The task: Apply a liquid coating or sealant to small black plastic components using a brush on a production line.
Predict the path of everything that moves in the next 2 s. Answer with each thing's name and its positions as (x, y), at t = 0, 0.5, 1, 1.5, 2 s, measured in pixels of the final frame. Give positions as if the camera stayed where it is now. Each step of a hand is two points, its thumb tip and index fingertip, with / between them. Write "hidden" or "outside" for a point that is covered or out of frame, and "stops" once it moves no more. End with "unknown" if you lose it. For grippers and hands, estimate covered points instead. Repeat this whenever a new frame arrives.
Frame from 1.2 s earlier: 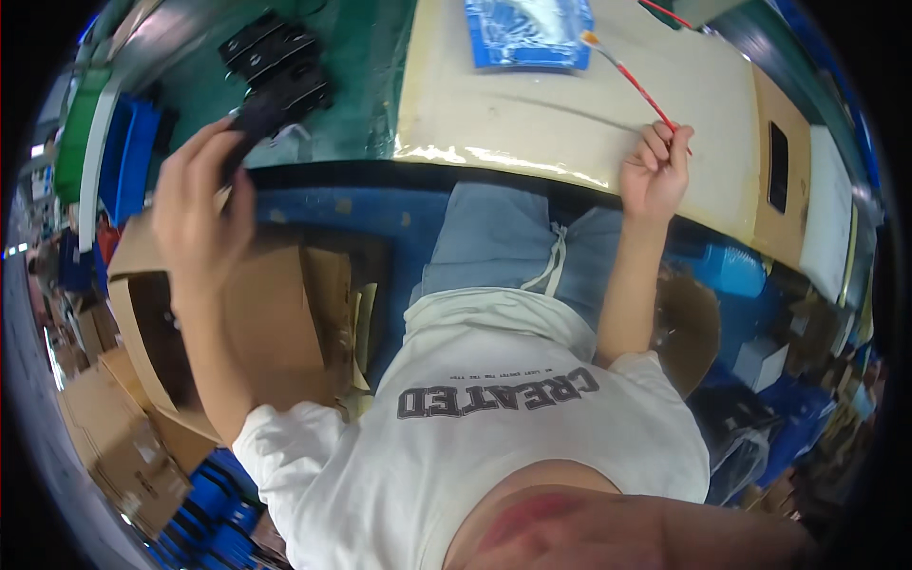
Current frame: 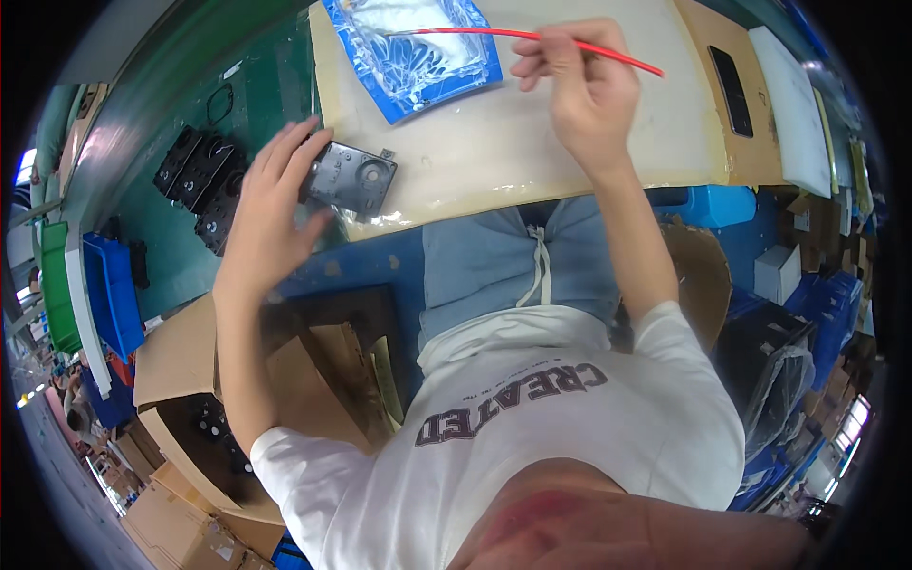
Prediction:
red-handled paintbrush: (527, 36) (471, 17) (519, 8) (541, 41) (524, 104)
left hand: (324, 213)/(322, 139) (342, 214)/(320, 155) (330, 221)/(315, 162) (334, 214)/(306, 164) (330, 217)/(305, 171)
right hand: (567, 43)/(553, 38) (471, 17)/(452, 19) (526, 6)/(508, 6) (620, 47)/(595, 54) (634, 101)/(611, 105)

